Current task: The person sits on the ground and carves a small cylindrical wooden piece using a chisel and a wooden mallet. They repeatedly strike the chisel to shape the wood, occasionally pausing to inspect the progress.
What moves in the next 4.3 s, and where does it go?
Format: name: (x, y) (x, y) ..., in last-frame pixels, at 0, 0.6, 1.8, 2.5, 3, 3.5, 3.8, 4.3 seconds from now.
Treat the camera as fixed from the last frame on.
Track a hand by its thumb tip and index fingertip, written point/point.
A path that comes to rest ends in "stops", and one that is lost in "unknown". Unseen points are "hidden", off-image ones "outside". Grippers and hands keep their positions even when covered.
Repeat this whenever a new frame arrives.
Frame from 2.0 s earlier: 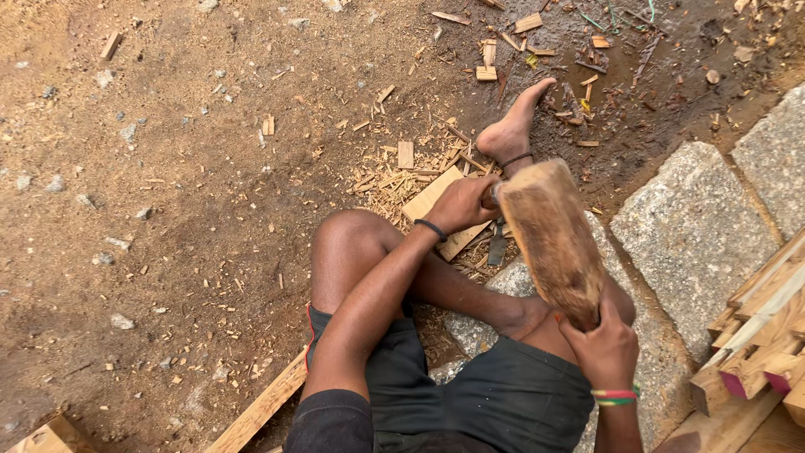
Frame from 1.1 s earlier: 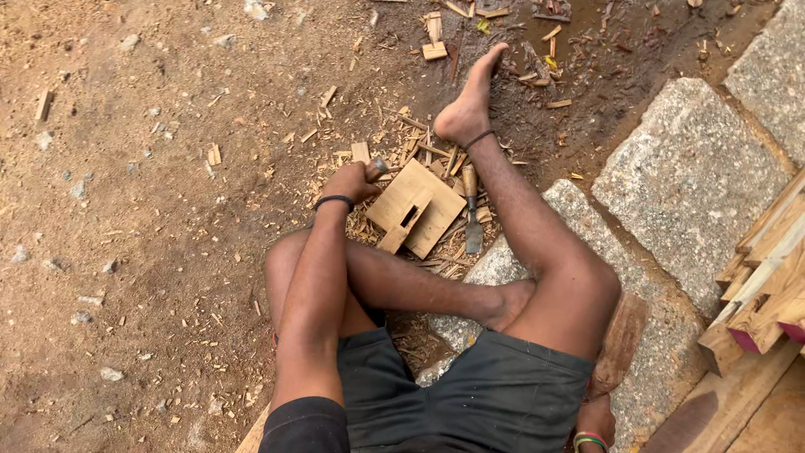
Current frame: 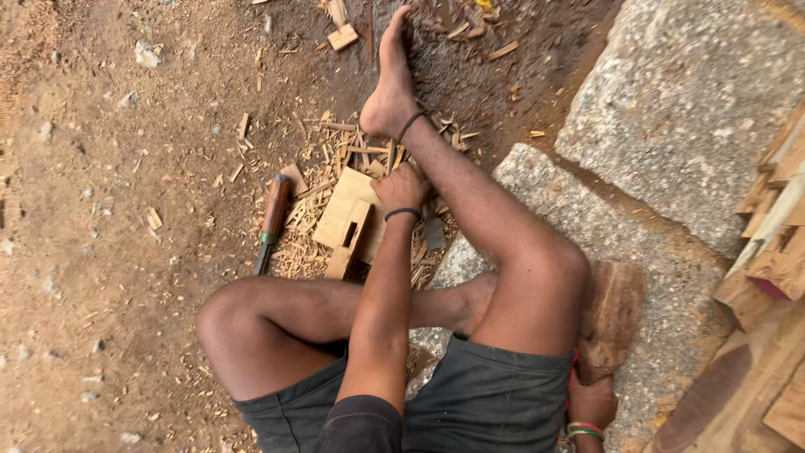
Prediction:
wooden mallet: (609, 321) (595, 321) (587, 309) (653, 321) (611, 296) (618, 299) (610, 300) (611, 297)
wide chisel with pale-topped wooden handle: (429, 216) (426, 196) (362, 192) (264, 218) (321, 220) (331, 226) (338, 229) (349, 231)
left hand: (425, 171)/(408, 177) (435, 200)/(413, 181) (403, 193)/(376, 172) (299, 202)/(293, 203) (355, 217)/(349, 216) (369, 226)/(359, 228) (376, 227)/(363, 230) (380, 228)/(368, 229)
right hand: (364, 76)/outside (371, 28)/(396, 17) (550, 346)/(581, 353) (616, 370)/(606, 348) (581, 358)/(577, 341) (586, 367)/(581, 356) (576, 368)/(574, 359) (575, 366)/(572, 364)

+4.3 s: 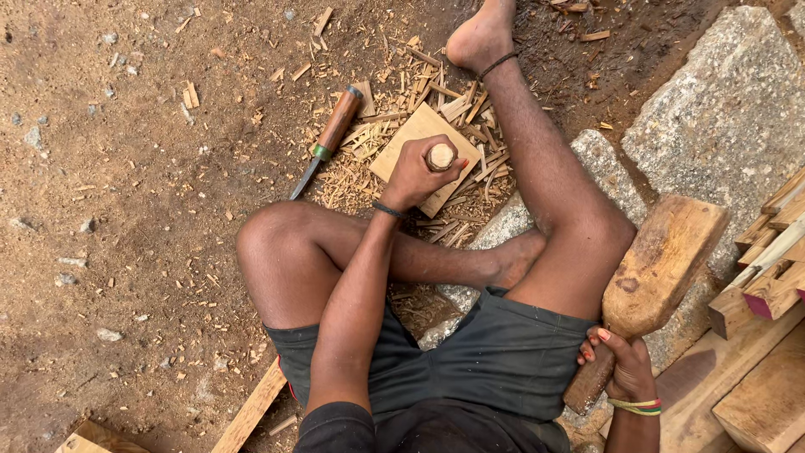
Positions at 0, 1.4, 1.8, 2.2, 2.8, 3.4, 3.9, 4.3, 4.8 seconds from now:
wide chisel with pale-topped wooden handle: (439, 157) (422, 153) (437, 152) (438, 153) (439, 153) (438, 148) (434, 149) (414, 148) (435, 142)
left hand: (466, 162)/(451, 160) (453, 154)/(443, 157) (465, 157)/(452, 159) (463, 158)/(450, 158) (463, 159)/(450, 162) (465, 157)/(451, 159) (460, 154)/(449, 158) (442, 149)/(433, 155) (459, 146)/(449, 151)

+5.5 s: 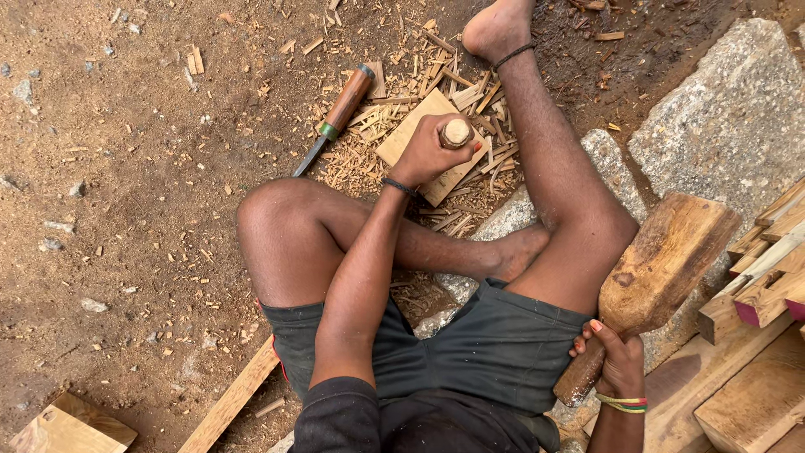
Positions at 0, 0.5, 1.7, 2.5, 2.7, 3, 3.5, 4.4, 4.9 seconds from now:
wide chisel with pale-topped wooden handle: (455, 133) (440, 130) (434, 118) (465, 129) (450, 124) (444, 128) (430, 124) (450, 100) (428, 110)
left hand: (477, 146)/(465, 143) (465, 137)/(457, 140) (461, 121)/(456, 127) (481, 140)/(477, 135) (472, 131)/(461, 132) (466, 129)/(454, 135) (461, 130)/(450, 136) (476, 108)/(468, 108) (456, 113)/(447, 117)

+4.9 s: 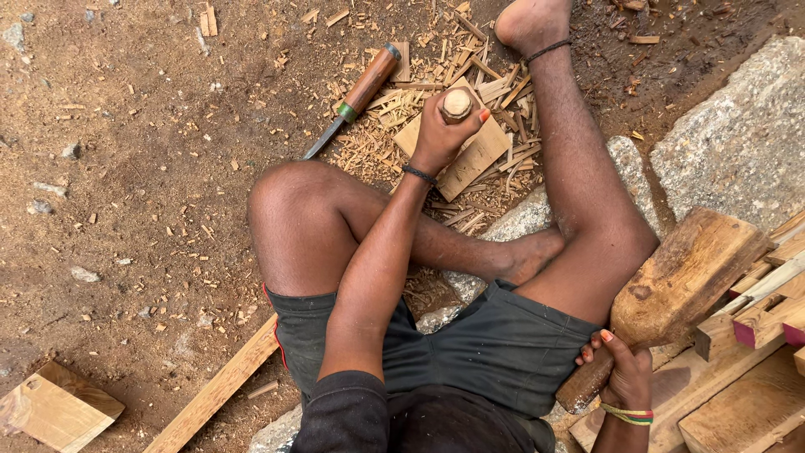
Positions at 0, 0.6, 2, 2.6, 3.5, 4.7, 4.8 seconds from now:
wooden mallet: (675, 288) (675, 286) (628, 219) (615, 213) (626, 215) (625, 205) (634, 198)
wide chisel with pale-topped wooden handle: (455, 106) (465, 101) (457, 99) (455, 102) (462, 116) (496, 133) (464, 111)
left hand: (485, 112)/(474, 115) (493, 109)/(485, 108) (485, 105)/(477, 103) (482, 109)/(475, 108) (489, 119)/(480, 125) (509, 130)/(504, 131) (493, 119)/(488, 123)
right hand: (607, 332)/(604, 332) (606, 330)/(603, 334) (574, 287)/(593, 276) (569, 279)/(589, 267) (576, 281)/(598, 269) (573, 268)/(596, 253) (578, 271)/(600, 257)

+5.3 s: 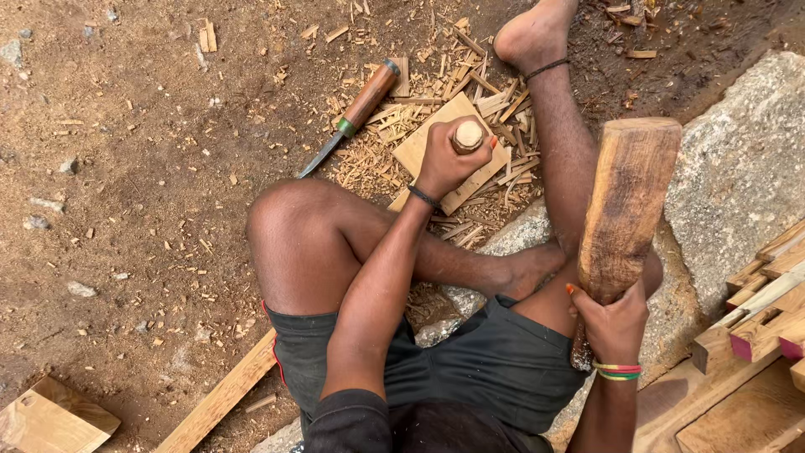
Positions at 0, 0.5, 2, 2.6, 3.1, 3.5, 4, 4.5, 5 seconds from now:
wooden mallet: (624, 220) (620, 222) (626, 191) (541, 162) (534, 177) (513, 186) (720, 277) hidden hidden
wide chisel with pale-topped wooden handle: (467, 136) (463, 145) (463, 142) hidden hidden hidden (449, 123) (466, 132) (506, 178)
left hand: (494, 141)/(485, 149) (489, 146)/(478, 153) (489, 146)/(481, 151) (488, 163)/(483, 144) (485, 171)/(478, 162) (486, 166)/(475, 164) (490, 122)/(474, 127) (497, 142)/(478, 141) (534, 186)/(519, 171)
right hand: (574, 287)/(600, 272) (576, 286)/(601, 272) (581, 269)/(613, 241) (586, 254)/(645, 190) (582, 251)/(630, 212) (566, 249)/(602, 216) (641, 315)/(678, 322) (617, 315)/(588, 316) (647, 272)/(675, 266)

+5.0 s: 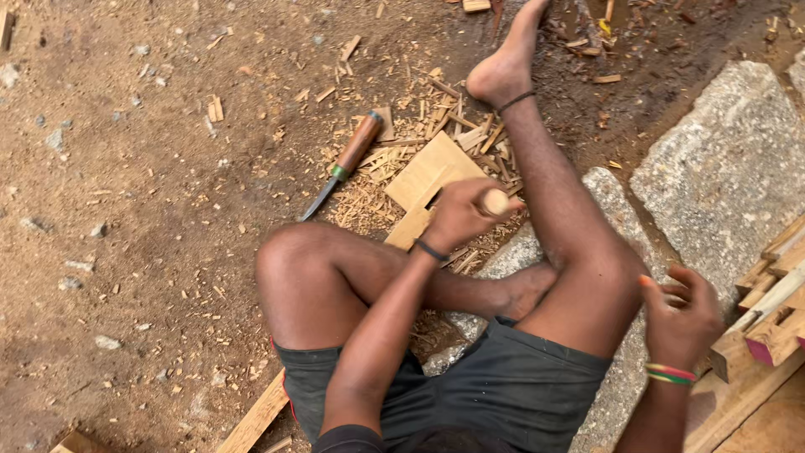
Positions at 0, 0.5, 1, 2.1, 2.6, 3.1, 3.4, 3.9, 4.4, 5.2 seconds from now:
wide chisel with pale-topped wooden handle: (494, 203) (511, 230) (441, 179) (439, 164) (408, 182) (439, 167) (446, 163) (444, 164) (457, 174) (477, 188)
left hand: (520, 208)/(505, 196) (547, 232)/(529, 226) (471, 173)/(457, 170) (469, 171)/(457, 165) (435, 175)/(430, 183) (466, 169)/(458, 171) (473, 162)/(463, 166) (470, 164)/(465, 155) (469, 179)/(459, 159) (500, 192)/(488, 184)
right hand: (645, 284)/(672, 276) (501, 231)/(503, 210) (469, 200)/(459, 184) (458, 191)/(459, 189) (446, 191)/(438, 181) (465, 185)/(458, 178) (511, 106)/(502, 103) (408, 81)/(443, 101) (378, 151)/(419, 165) (461, 143)/(447, 123)

